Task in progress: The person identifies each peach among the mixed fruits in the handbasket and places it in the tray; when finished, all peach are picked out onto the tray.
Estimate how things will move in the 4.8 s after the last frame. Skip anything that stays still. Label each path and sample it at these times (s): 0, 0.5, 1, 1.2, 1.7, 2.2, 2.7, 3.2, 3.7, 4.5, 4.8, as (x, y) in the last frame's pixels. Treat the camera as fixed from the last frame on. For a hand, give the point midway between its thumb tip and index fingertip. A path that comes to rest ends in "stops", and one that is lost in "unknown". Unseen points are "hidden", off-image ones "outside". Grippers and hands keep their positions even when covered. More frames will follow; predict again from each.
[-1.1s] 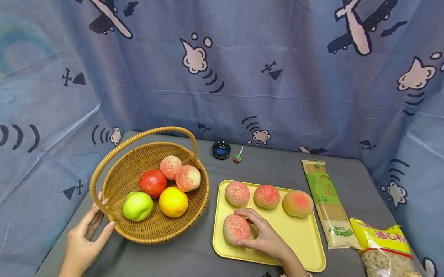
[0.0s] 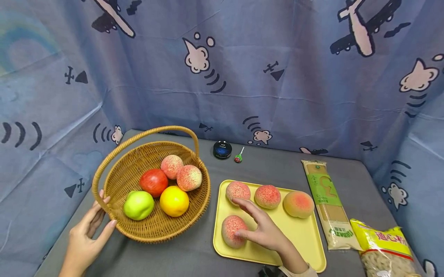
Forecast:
speckled pink peach: (172, 166) (172, 166) (172, 166) (172, 166) (172, 166) (170, 167) (170, 170) (169, 172) (169, 173) (163, 158) (163, 158)
right hand: (241, 214) (217, 188) (179, 160) (169, 155) (167, 160) (172, 166) (173, 169) (173, 170) (173, 171) (168, 155) (168, 154)

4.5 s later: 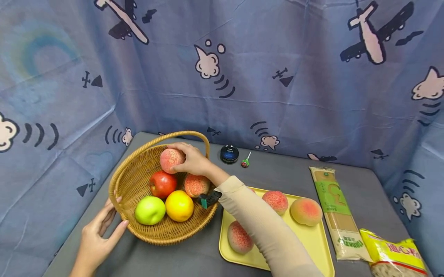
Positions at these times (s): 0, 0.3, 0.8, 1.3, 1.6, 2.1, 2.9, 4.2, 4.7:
speckled pink peach: (172, 160) (172, 161) (178, 171) (218, 182) (250, 203) (279, 232) (278, 244) (273, 249) (273, 249)
right hand: (177, 157) (177, 157) (184, 167) (226, 180) (259, 200) (288, 228) (285, 236) (218, 188) (197, 175)

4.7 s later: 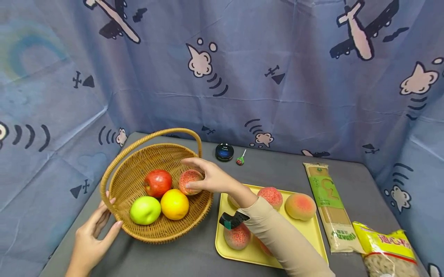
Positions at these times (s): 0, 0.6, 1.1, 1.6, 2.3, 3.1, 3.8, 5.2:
speckled pink peach: (191, 182) (191, 182) (187, 182) (186, 181) (187, 182) (186, 182) (178, 177) (270, 203)
right hand: (191, 173) (186, 173) (186, 173) (186, 174) (189, 175) (191, 178) (184, 175) (279, 202)

